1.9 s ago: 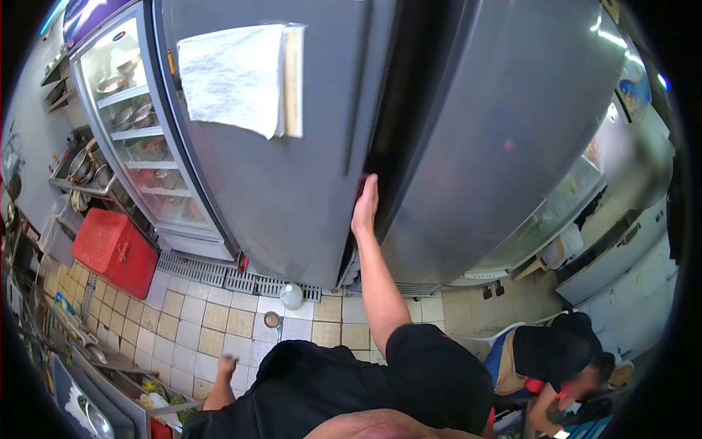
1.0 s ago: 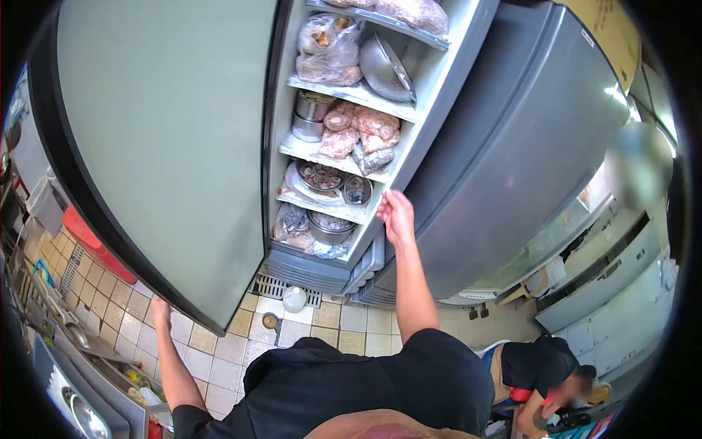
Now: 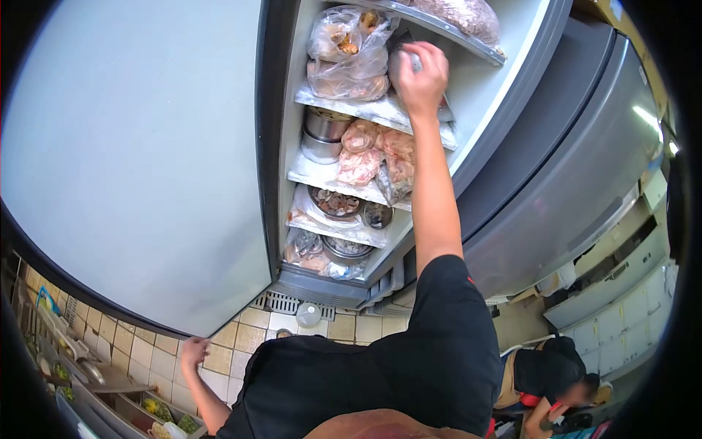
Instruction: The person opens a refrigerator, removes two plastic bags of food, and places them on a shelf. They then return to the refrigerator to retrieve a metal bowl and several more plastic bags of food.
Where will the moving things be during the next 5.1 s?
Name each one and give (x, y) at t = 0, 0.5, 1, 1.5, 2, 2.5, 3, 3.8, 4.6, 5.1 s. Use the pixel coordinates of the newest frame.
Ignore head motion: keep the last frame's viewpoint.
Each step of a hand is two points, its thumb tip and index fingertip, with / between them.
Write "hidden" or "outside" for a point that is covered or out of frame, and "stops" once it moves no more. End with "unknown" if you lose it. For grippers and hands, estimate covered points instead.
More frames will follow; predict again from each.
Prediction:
whole chicken in a whitish plastic bag: hidden hidden hidden (338, 38) (341, 33) (347, 103) (256, 208) (106, 337) (89, 341) (102, 321)
metal colander bowl: (408, 75) (413, 72) (422, 81) stops
large clear plastic bag of poultry: (349, 53) (349, 53) (357, 54) (343, 59) (349, 69) (346, 55) (346, 55) (346, 55) (340, 57) (337, 58)
left hand: (207, 340)/(206, 345) (332, 70)/(320, 48) (331, 22)/(327, 29) (306, 38)/(305, 25) (311, 49)/(314, 32) (324, 87)/(343, 87) (217, 221)/(249, 198) (105, 357)/(107, 343) (80, 343)/(85, 335) (94, 329)/(100, 321)
right hand: (406, 55)/(409, 50) (421, 100)/(440, 73) (379, 57)/(380, 43) (339, 55)/(345, 37) (349, 30)/(354, 30) (343, 142)/(347, 133) (365, 170)/(354, 167) (151, 284)/(152, 286) (173, 165)/(176, 161) (339, 39)/(349, 34)

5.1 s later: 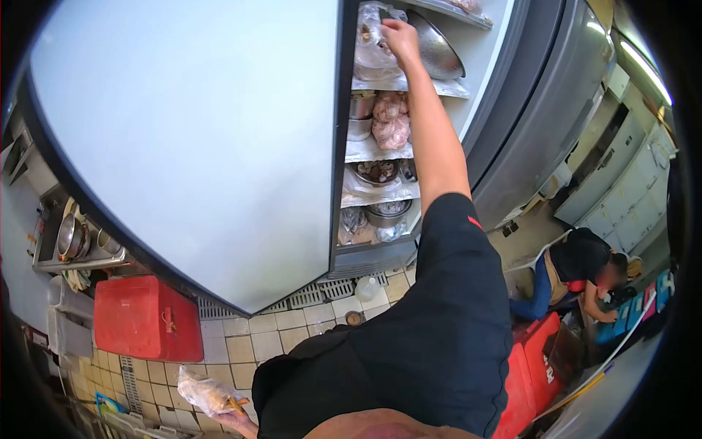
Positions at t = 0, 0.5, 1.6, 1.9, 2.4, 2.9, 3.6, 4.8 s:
whole chicken in a whitish plastic bag: (208, 393) (235, 380) (228, 363) (210, 373) (174, 404) (132, 415) (83, 403) hidden
whole chicken in a plastic bag: hidden hidden (432, 95) (377, 211) (158, 320) (142, 235) (157, 305) (47, 344)
left hand: (206, 407)/(205, 394) (233, 399)/(230, 386) (223, 380)/(224, 367) (209, 391)/(209, 378) (175, 420)/(174, 403) (133, 427)/(131, 416) (82, 411)/(83, 403) unknown
right hand: (382, 28)/(385, 23) (349, 27)/(349, 31) (436, 114)/(438, 101) (381, 223)/(381, 200) (174, 314)/(161, 317) (147, 236)/(146, 229) (139, 288)/(146, 278) (45, 336)/(49, 342)

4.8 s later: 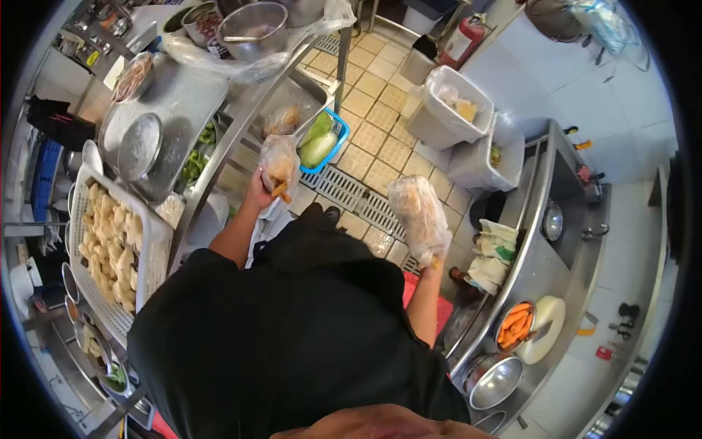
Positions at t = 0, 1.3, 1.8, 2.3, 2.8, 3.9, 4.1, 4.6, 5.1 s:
whole chicken in a whitish plastic bag: (280, 165) (265, 171) (267, 150) (291, 103) (290, 110) (394, 133) (397, 125) (434, 60) outside
whole chicken in a plastic bag: (419, 217) (289, 112) (294, 94) hidden hidden hidden hidden hidden hidden
whole chicken in a clear plastic bag: (282, 120) (282, 120) (282, 120) (282, 120) (277, 89) (283, 102) (288, 102) (372, 45) (374, 14)
left hand: (262, 167)/(277, 165) (261, 159)/(271, 154) (263, 142)/(272, 139) (262, 108)/(253, 103) (276, 87)/(270, 87) (274, 108)/(277, 111) (275, 114)/(280, 113) (362, 45)/(369, 46) (368, 12)/(375, 14)
right hand: (434, 226)/(422, 216) (296, 109)/(285, 108) (307, 105)/(302, 98) (308, 86)/(309, 91) (313, 96)/(301, 103) (416, 122)/(398, 123) (422, 115)/(401, 114) (463, 58)/(443, 54) outside

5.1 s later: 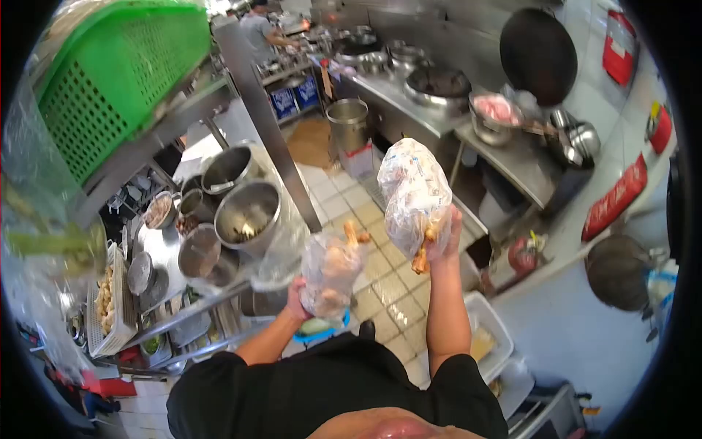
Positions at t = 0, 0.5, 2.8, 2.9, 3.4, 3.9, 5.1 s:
whole chicken in a whitish plastic bag: (415, 200) (327, 19) outside outside outside outside outside
whole chicken in a clear plastic bag: (331, 270) (361, 206) (325, 151) (326, 148) (330, 142) (331, 94) hidden
left hand: (304, 279)/(330, 271) (342, 223)/(357, 219) (319, 183)/(319, 178) (320, 180)/(320, 175) (324, 175)/(325, 171) (322, 134)/(323, 131) unknown
right hand: (457, 205)/(426, 188) (370, 3)/outside outside outside outside outside unknown

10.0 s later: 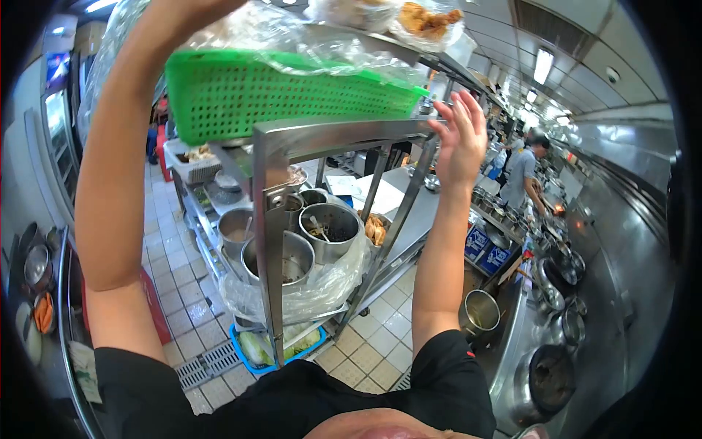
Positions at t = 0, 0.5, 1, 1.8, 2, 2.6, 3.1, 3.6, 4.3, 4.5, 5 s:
grey refrigerator door: hidden hidden hidden hidden hidden (93, 155) (93, 155) (87, 140) (106, 124) (104, 128) (105, 146)
left hand: outside (121, 332)/(138, 310) (162, 368)/(162, 371) (122, 354)/(126, 358) (116, 345)/(117, 349) (108, 261)/(109, 263) (90, 162)/(84, 163) (102, 158)/(99, 157) (114, 134)/(111, 130) (109, 133)/(104, 129) (108, 139)/(102, 139)
right hand: (460, 107)/(463, 93) (370, 276)/(366, 286) (294, 377)/(297, 380) (187, 283)/(192, 286) (181, 264)/(186, 260) (170, 212)/(172, 214) (160, 182)/(163, 184) (150, 161)/(152, 164) (152, 146)/(154, 149) (156, 145)/(157, 147) (166, 139)/(167, 141)

